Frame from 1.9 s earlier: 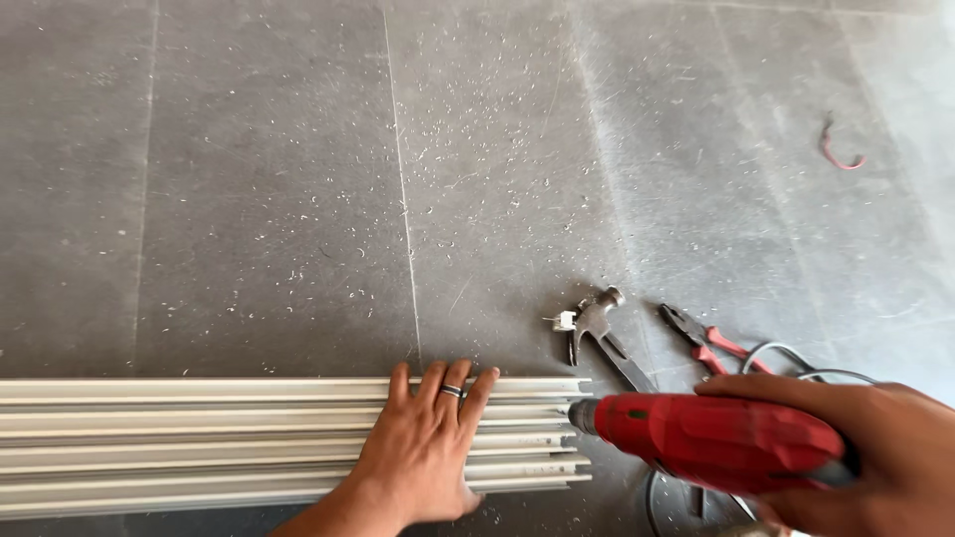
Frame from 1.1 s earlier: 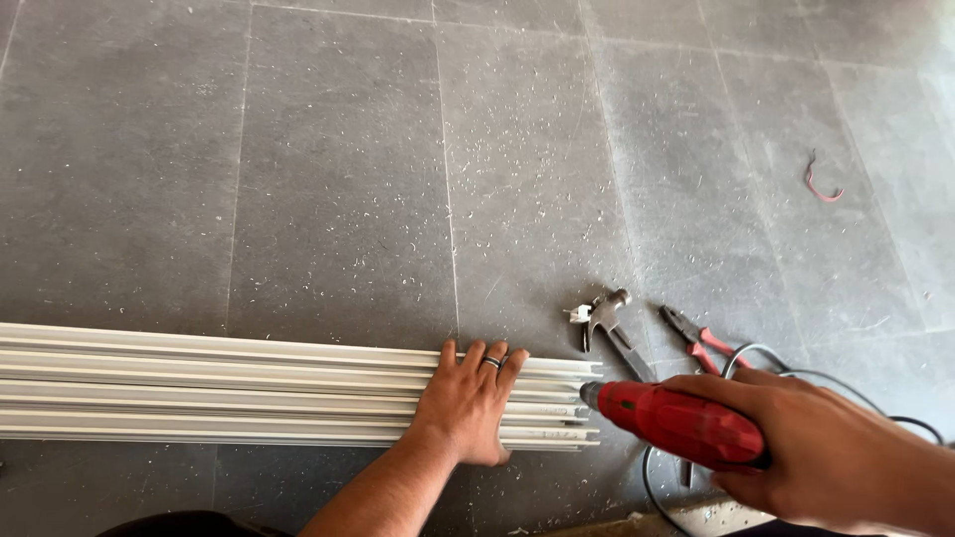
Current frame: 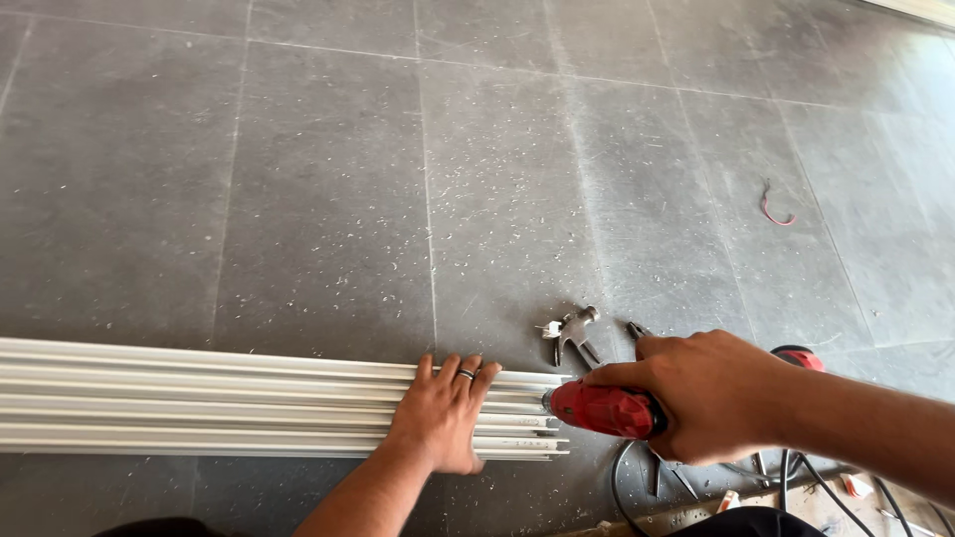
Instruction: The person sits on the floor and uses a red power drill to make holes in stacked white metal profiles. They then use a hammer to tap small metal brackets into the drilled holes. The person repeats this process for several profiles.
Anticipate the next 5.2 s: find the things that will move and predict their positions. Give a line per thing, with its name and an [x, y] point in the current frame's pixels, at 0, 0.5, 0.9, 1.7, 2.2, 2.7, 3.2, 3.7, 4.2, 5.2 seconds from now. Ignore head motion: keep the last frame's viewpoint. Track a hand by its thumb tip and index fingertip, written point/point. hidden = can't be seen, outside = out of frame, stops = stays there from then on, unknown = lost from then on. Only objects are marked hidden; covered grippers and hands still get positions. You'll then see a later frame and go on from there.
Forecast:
red power drill: [619, 409] [680, 373] [664, 377] [643, 391] [627, 381] [628, 382] [621, 386] [643, 363] [691, 321] [654, 317]
right hand: [666, 444]/[589, 387] [706, 423]/[660, 340] [688, 425]/[648, 345] [692, 427]/[624, 366] [676, 398]/[597, 364] [685, 406]/[595, 364] [669, 401]/[589, 372] [684, 400]/[615, 337] [684, 365]/[690, 312] [649, 372]/[667, 306]

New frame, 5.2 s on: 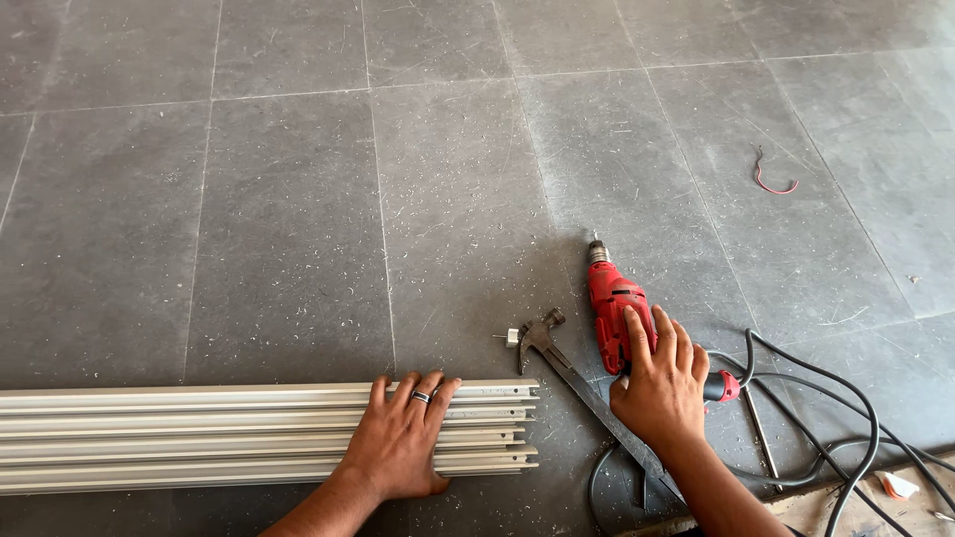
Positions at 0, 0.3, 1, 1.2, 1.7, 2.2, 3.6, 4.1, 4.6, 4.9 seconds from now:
red power drill: [621, 321] [629, 340] [629, 340] [629, 340] [629, 340] [635, 332] [658, 492] [591, 466] [560, 446] [554, 446]
white metal profile: [261, 394] [256, 392] [325, 457] [324, 451] [244, 445] [245, 432] [218, 439] stops
white metal profile: [261, 419] [256, 418] [326, 447] [325, 439] [245, 419] [247, 409] [221, 416] stops
white metal profile: [261, 446] [256, 444] [327, 436] [326, 427] [247, 396] [249, 387] [222, 392] stops
white metal profile: [261, 473] [256, 470] [327, 425] [327, 414] [249, 372] [250, 364] [226, 368] stops
left hand: [442, 491]/[448, 378] [438, 483]/[441, 363] [426, 435]/[435, 433] [436, 410]/[433, 428] [406, 493]/[425, 365] [416, 468]/[424, 349] [447, 454]/[444, 351] stops
right hand: [624, 381]/[630, 308] [580, 420]/[585, 336] [429, 462]/[412, 435] [440, 435]/[417, 395] [457, 478]/[441, 369] [632, 379]/[649, 305] [667, 536]/[647, 425] [622, 524]/[576, 424] [598, 502]/[535, 421] [597, 494]/[531, 424]

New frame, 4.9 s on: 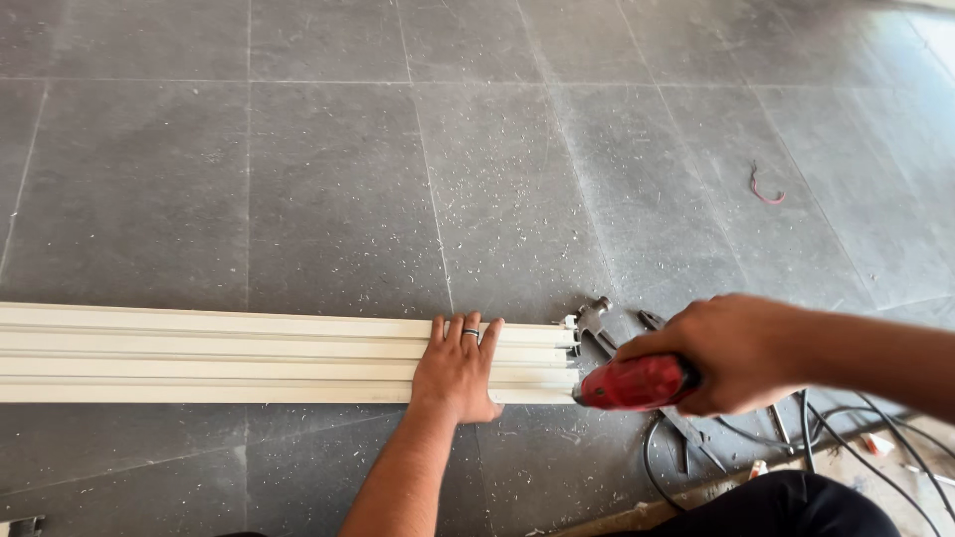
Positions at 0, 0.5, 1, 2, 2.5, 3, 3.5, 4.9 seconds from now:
red power drill: [642, 382] [661, 359] [643, 368] [651, 339] [641, 330] [613, 331] [617, 333] [641, 299]
right hand: [684, 418]/[608, 369] [694, 402]/[636, 337] [690, 398]/[614, 349] [697, 372]/[611, 325] [674, 363]/[615, 307] [659, 342]/[582, 320] [667, 344]/[589, 322] [676, 331]/[622, 275]

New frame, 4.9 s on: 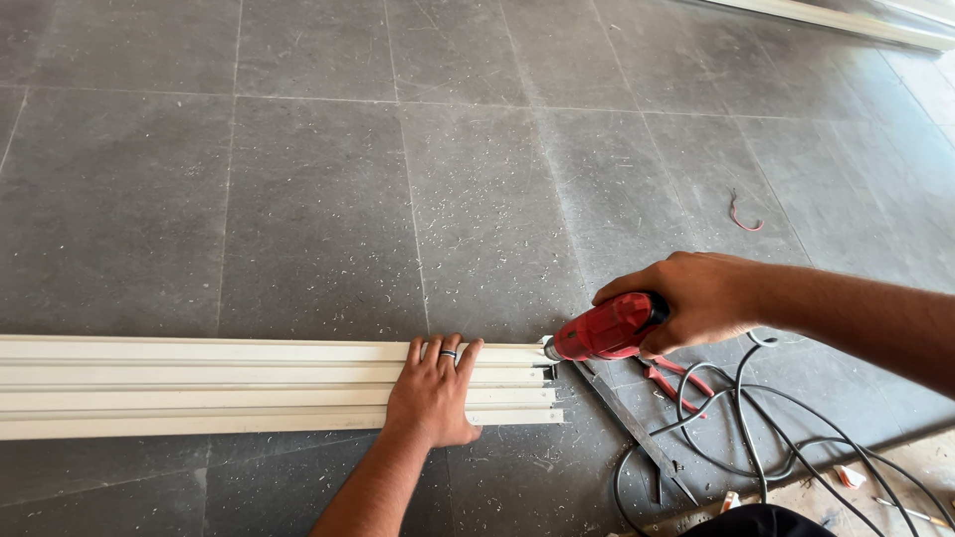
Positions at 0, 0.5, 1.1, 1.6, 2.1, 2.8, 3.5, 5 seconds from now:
red power drill: [612, 328] [595, 329] [594, 336] [593, 343] [591, 340] [683, 362] [719, 369] [719, 369]
white metal profile: [269, 422] [269, 422] [269, 422] [269, 422] [269, 422] [269, 422] [269, 422] [195, 374]
white metal profile: [269, 398] [269, 398] [269, 398] [269, 398] [269, 398] [269, 398] [269, 398] [171, 356]
white metal profile: [269, 374] [269, 374] [269, 374] [269, 374] [269, 374] [269, 374] [269, 374] [209, 317]
white metal profile: [269, 351] [269, 351] [269, 351] [269, 351] [269, 351] [269, 351] [269, 351] [213, 297]
left hand: [468, 433]/[471, 337] [467, 432]/[472, 337] [465, 431]/[473, 335] [463, 429]/[471, 333] [466, 428]/[470, 330] [461, 432]/[463, 335] [380, 389]/[328, 301] outside/[41, 311]
right hand: [644, 363]/[593, 304] [645, 357]/[582, 318] [638, 345]/[571, 322] [637, 337]/[565, 330] [633, 346]/[563, 324] [667, 399]/[661, 339] [618, 373]/[627, 329] [484, 390]/[434, 280]

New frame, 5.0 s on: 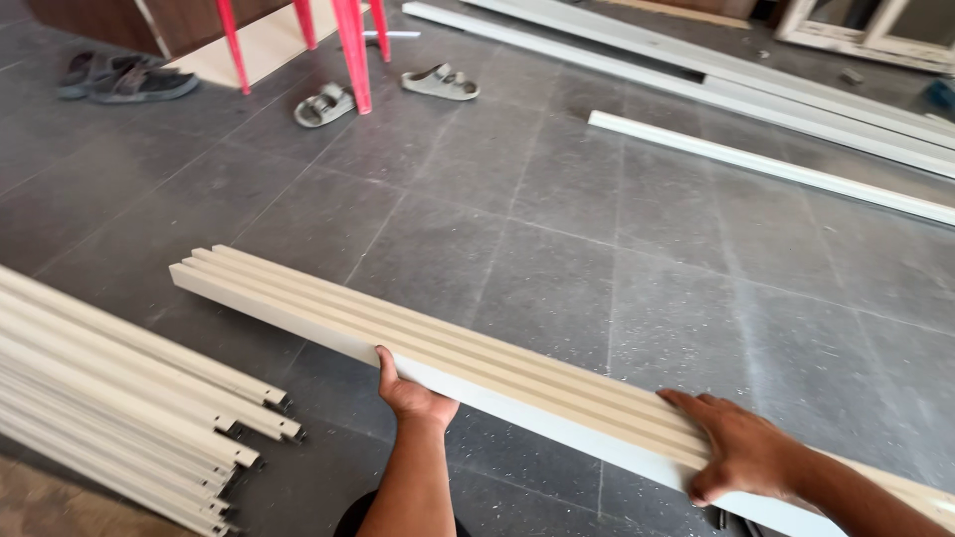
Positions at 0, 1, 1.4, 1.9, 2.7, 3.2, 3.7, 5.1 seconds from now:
white metal profile: [485, 395] [477, 113] [833, 224] [686, 408] [644, 421] [590, 432] [489, 414] [460, 448]
white metal profile: [489, 376] [457, 137] [824, 181] [685, 392] [635, 405] [590, 416] [489, 403] [464, 411]
white metal profile: [495, 362] [450, 156] [853, 138] [722, 377] [644, 390] [650, 399] [538, 398] [542, 407]
white metal profile: [501, 351] [424, 167] [791, 94] [688, 358] [577, 361] [596, 370] [505, 376] [503, 360]
left hand: [373, 350]/[410, 328] outside [628, 232]/[589, 141] [611, 385]/[610, 347] [687, 476]/[701, 358] [654, 483]/[707, 383] [535, 458]/[588, 389] [542, 495]/[540, 446]
right hand: [694, 502]/[660, 392] [840, 323]/[861, 216] outside [935, 390]/[901, 443] [794, 462]/[772, 407] [748, 509]/[733, 470] outside outside

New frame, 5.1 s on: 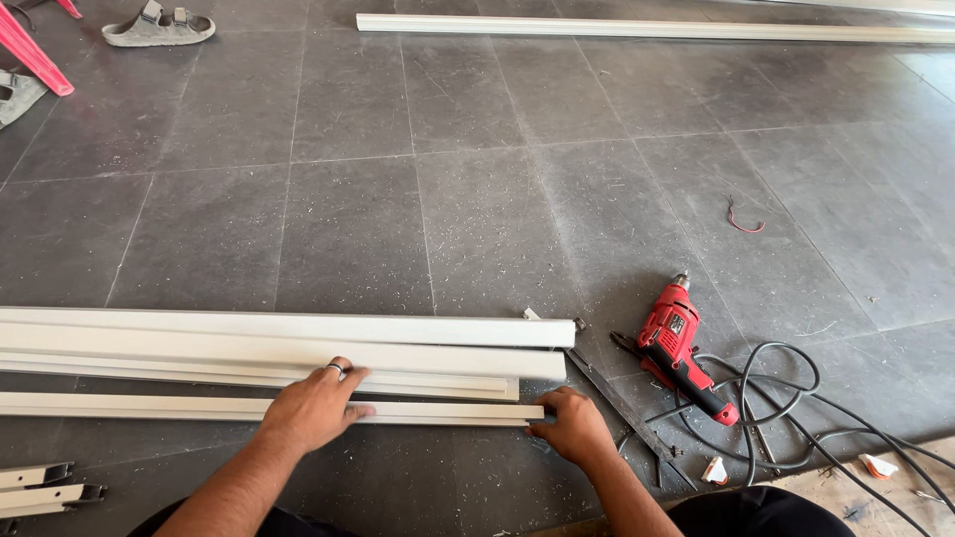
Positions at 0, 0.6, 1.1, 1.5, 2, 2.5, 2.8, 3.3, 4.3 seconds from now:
white metal profile: [246, 410] [251, 405] [247, 411] [244, 417] [244, 400] [232, 397] stops
white metal profile: [246, 351] [246, 351] [246, 351] [246, 351] [269, 321] [246, 350] [232, 353] stops
white metal profile: [269, 325] [269, 325] [269, 325] [269, 325] [269, 325] [269, 325] [262, 295] [254, 322] [222, 339]
left hand: [364, 414]/[358, 372] [364, 396]/[362, 368] [379, 387]/[376, 377] [375, 388]/[367, 380] [376, 414]/[365, 363] [349, 357]/[337, 350] [358, 355]/[340, 318] [347, 341]/[341, 330] [388, 365]/[361, 315]
right hand: [532, 435]/[538, 408] [533, 420]/[534, 402] [527, 412]/[533, 397] [522, 415]/[530, 399] [546, 360]/[536, 327] [502, 362]/[499, 346] [536, 322]/[525, 290] [462, 356]/[464, 313] [537, 331]/[535, 315]

